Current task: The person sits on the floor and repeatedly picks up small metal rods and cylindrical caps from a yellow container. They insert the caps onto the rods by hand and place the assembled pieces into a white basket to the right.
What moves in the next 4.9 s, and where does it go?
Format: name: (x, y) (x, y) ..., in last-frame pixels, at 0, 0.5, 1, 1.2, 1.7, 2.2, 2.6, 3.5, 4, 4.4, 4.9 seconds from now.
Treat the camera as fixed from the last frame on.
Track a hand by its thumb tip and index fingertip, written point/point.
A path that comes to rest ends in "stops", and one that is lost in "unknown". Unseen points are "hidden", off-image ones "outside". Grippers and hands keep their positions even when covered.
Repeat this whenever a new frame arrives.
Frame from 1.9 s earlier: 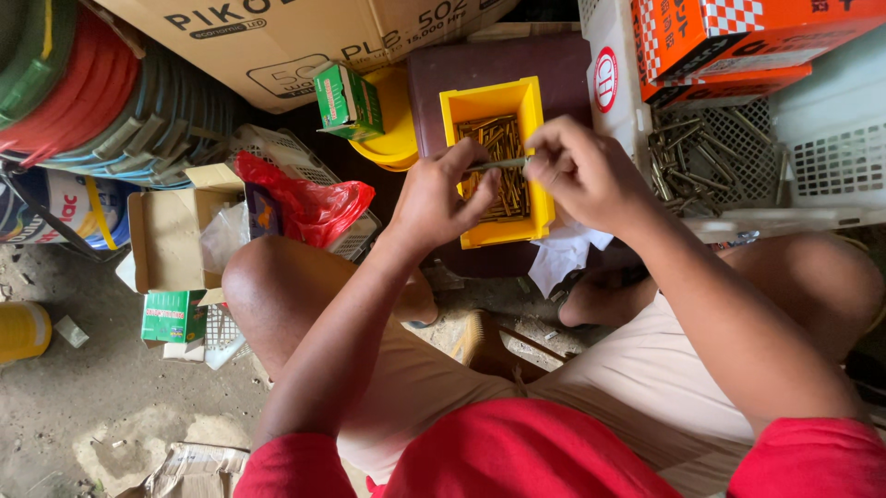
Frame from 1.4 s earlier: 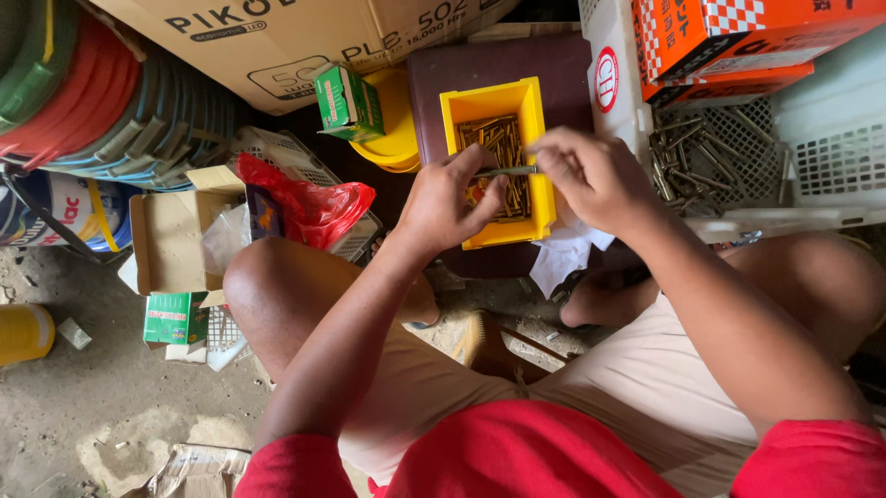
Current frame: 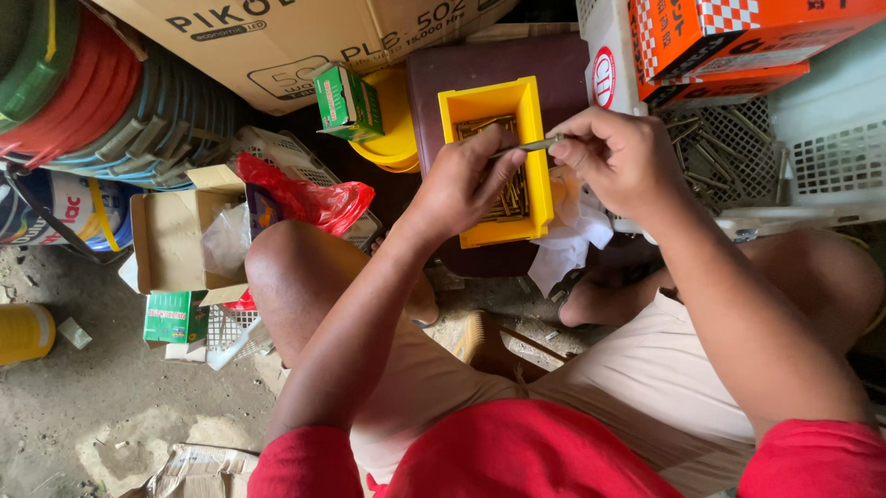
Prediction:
metal anchor bolt with sleeve: (529, 147) (540, 142) (555, 145) (581, 132) (684, 184) hidden hidden hidden hidden hidden hidden
threaded metal rod: hidden hidden hidden hidden hidden hidden hidden (489, 129) (445, 109) stops
left hand: (516, 153)/(518, 159) (521, 150)/(526, 148) (539, 157)/(535, 155) (535, 158)/(533, 155) (463, 119)/(459, 132) (416, 121)/(413, 133) (408, 112)/(411, 120) (461, 152)/(467, 139) (441, 140)/(446, 127) stops
right hand: (551, 140)/(559, 134) (555, 139)/(562, 134) (574, 136)/(582, 131) (631, 105)/(631, 113) (678, 148)/(699, 169) (661, 118)/(665, 101) (507, 189)/(507, 192) (493, 142)/(492, 128) (487, 172)/(483, 171) (503, 194)/(509, 204) (505, 205)/(514, 217)

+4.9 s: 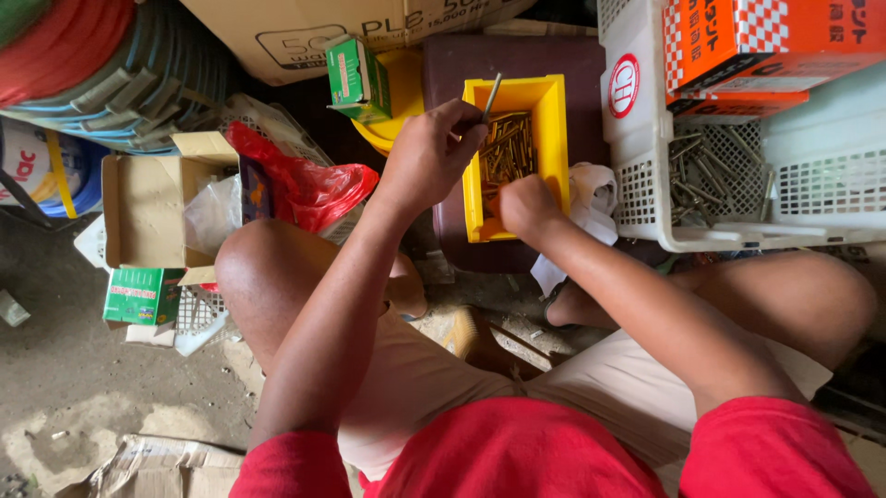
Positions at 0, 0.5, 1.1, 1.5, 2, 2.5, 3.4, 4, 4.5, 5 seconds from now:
threaded metal rod: (490, 101) (491, 102) (488, 102) (518, 130) (536, 146) (544, 162) (544, 187) (537, 136) (502, 110) (491, 99)
short metal sleeve: hidden hidden hidden (557, 160) (576, 143) (574, 150) (560, 168) hidden hidden hidden
left hand: (481, 129)/(485, 116) (479, 131)/(485, 117) (479, 129)/(484, 117) (499, 154)/(506, 141) (516, 167)/(525, 152) (524, 174)/(534, 163) (540, 177)/(552, 176) (529, 155)/(535, 160) (498, 134)/(504, 133) (485, 123)/(495, 119)
right hand: (511, 202)/(518, 215) (508, 190)/(514, 204) (499, 187)/(505, 179) (575, 168)/(555, 152) (601, 134)/(588, 132) (590, 135)/(585, 137) (575, 139)/(558, 149) (592, 119)/(565, 129) (518, 184)/(518, 182) (510, 193)/(505, 197)

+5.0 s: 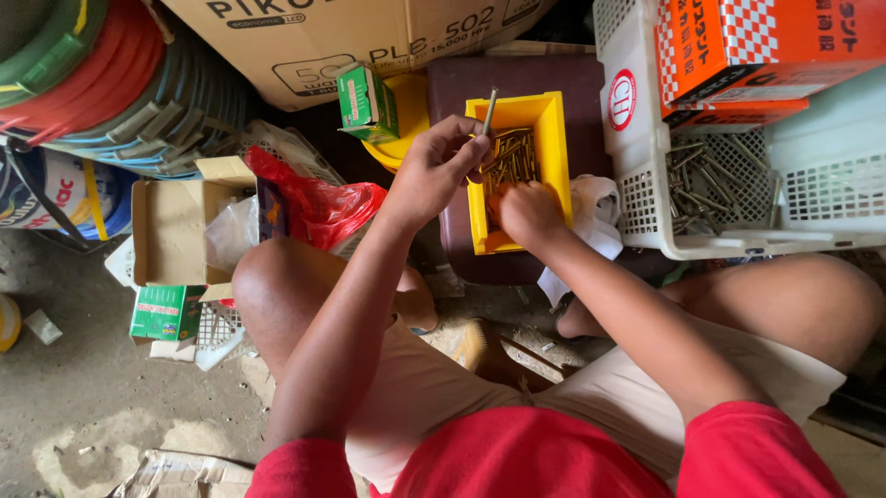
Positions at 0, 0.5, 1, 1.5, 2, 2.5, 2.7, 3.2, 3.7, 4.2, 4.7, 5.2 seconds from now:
threaded metal rod: (489, 118) (519, 149) (515, 162) (498, 132) (475, 106) (472, 106) (472, 106) (475, 109) (477, 111) (481, 114) (491, 124) (504, 134)
shiny metal sleeve: hidden (576, 97) (527, 145) (502, 119) (482, 96) (479, 99) (479, 98) (482, 102) (486, 104) (492, 107) (500, 117) (514, 130)
left hand: (483, 141)/(493, 137) (512, 175)/(514, 168) (511, 185)/(519, 164) (490, 140)/(510, 129) (470, 116)/(468, 121) (467, 117)/(466, 121) (469, 115)/(467, 122) (470, 116)/(468, 122) (472, 117)/(472, 125) (477, 118)/(481, 130) (483, 126)/(491, 135) (494, 137)/(501, 146)
right hand: (514, 206)/(509, 210) (581, 93)/(573, 84) (524, 159)/(530, 161) (502, 140)/(506, 142) (519, 176)/(516, 185) (518, 170)/(516, 176) (516, 180)/(516, 186) (505, 195)/(506, 198) (513, 176)/(512, 187) (505, 162)/(513, 175) (519, 150)/(518, 155) (545, 130)/(545, 123)

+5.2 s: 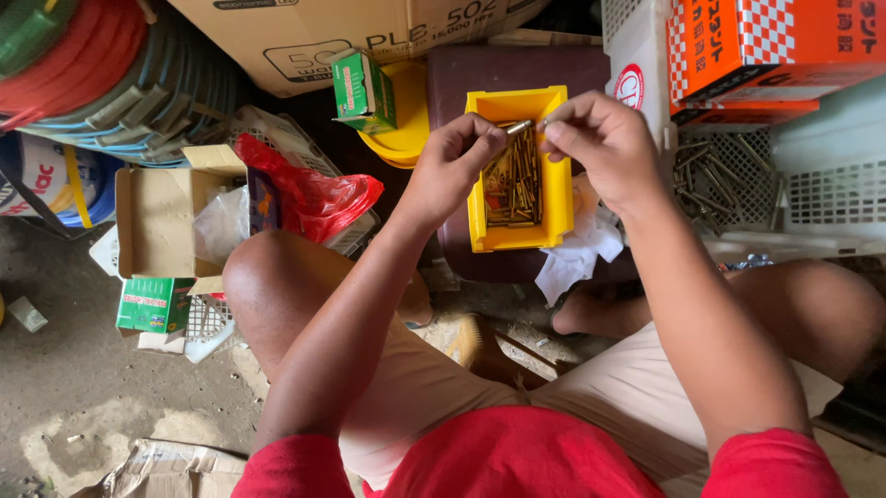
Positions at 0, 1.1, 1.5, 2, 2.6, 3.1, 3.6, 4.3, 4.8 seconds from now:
threaded metal rod: (507, 131) (505, 151) (497, 148) (485, 135) (482, 132) (483, 130) (483, 133) (509, 141) (545, 174)
shiny metal sleeve: (518, 127) (516, 148) (508, 143) (496, 130) (493, 127) (493, 125) (495, 127) (520, 137) (557, 172)
small metal washer: (543, 125) (530, 145) (519, 138) (508, 123) (505, 121) (504, 119) (506, 121) (531, 134) (566, 171)
left hand: (496, 134)/(503, 144) (494, 151)/(502, 162) (487, 148)/(493, 163) (472, 140)/(478, 149) (469, 137)/(479, 146) (469, 134)/(463, 148) (470, 136)/(467, 148) (493, 143)/(499, 156) (542, 180)/(534, 185)
right hand: (549, 128)/(550, 120) (532, 150)/(526, 135) (552, 130)/(545, 113) (508, 170)/(506, 180) (514, 173)/(519, 184) (508, 157)/(513, 159) (516, 179)/(518, 191) (532, 155)/(532, 128) (570, 175)/(571, 162)

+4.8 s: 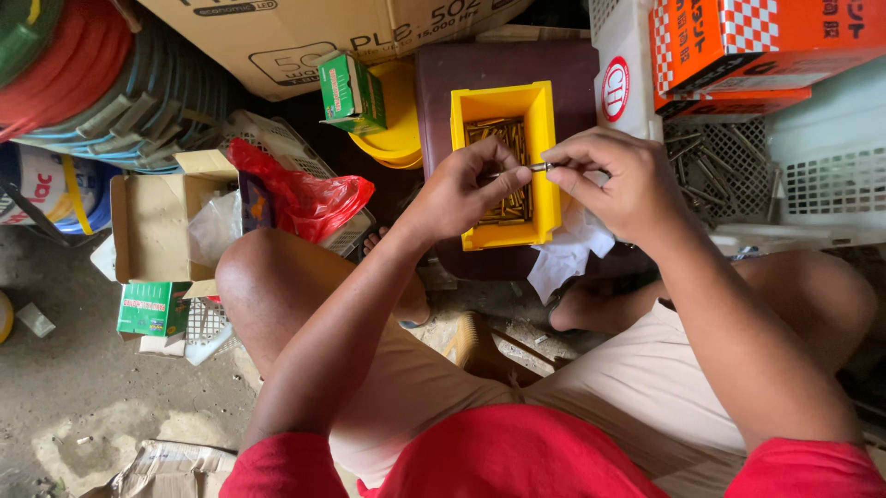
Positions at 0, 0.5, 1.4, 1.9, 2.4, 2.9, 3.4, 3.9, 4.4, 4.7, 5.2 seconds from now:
threaded metal rod: (526, 169) (534, 172) (523, 170) (532, 175) (517, 178) (456, 127) (460, 122) stops
shiny metal sleeve: (537, 167) (545, 170) (539, 167) (542, 174) (525, 177) (462, 124) (465, 118) stops
left hand: (522, 175)/(516, 181) (528, 175)/(519, 183) (528, 171)/(513, 176) (525, 177)/(502, 186) (512, 177)/(494, 186) (449, 130)/(436, 147) stops
right hand: (550, 170)/(551, 157) (560, 171)/(564, 161) (557, 150)/(562, 166) (550, 176)/(548, 166) (542, 176)/(533, 162) (482, 200)/(487, 201) (509, 167)/(503, 172) (488, 158)/(486, 167) (481, 156)/(491, 162) (488, 161)/(491, 160) (478, 169)/(483, 168)

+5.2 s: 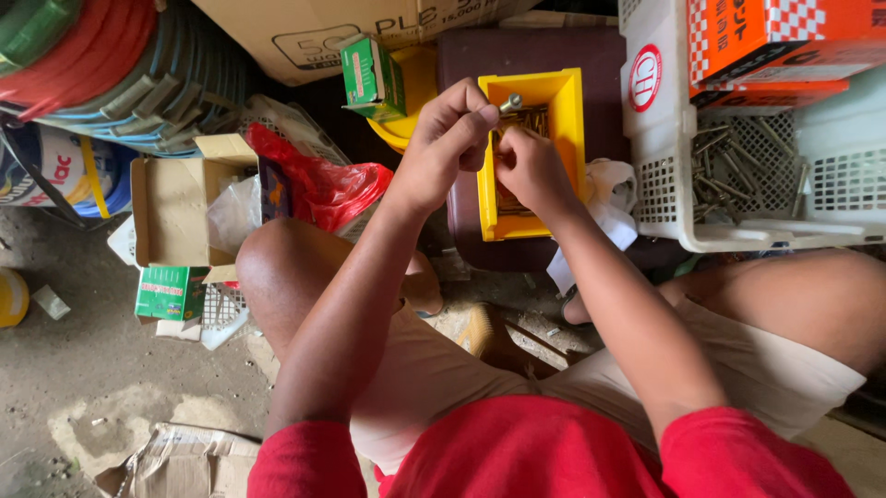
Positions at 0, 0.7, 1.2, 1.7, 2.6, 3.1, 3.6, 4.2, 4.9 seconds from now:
threaded metal rod: (501, 108) (544, 155) (551, 162) (552, 167) (555, 169) (555, 175) (555, 178) (556, 176) (570, 183)
shiny metal sleeve: (508, 105) (558, 154) (568, 162) (568, 168) (572, 168) (572, 176) (566, 178) (565, 176) (581, 183)
small metal nut: hidden (581, 153) (587, 161) (588, 167) (589, 168) (590, 177) (584, 176) hidden hidden
left hand: (491, 112)/(476, 131) (544, 156)/(533, 163) (554, 170)/(539, 169) (557, 176)/(537, 173) (564, 177)/(541, 172) (565, 183)/(542, 178) (563, 188)/(539, 175) (565, 186)/(540, 174) (570, 195)/(547, 182)
right hand: (502, 159)/(508, 158) (580, 160)/(587, 142) (580, 163)/(591, 153) (577, 177)/(593, 159) (580, 174)/(593, 163) (581, 186)/(596, 168) (582, 178)/(593, 173) (582, 171)/(592, 185) (599, 163)/(606, 230)

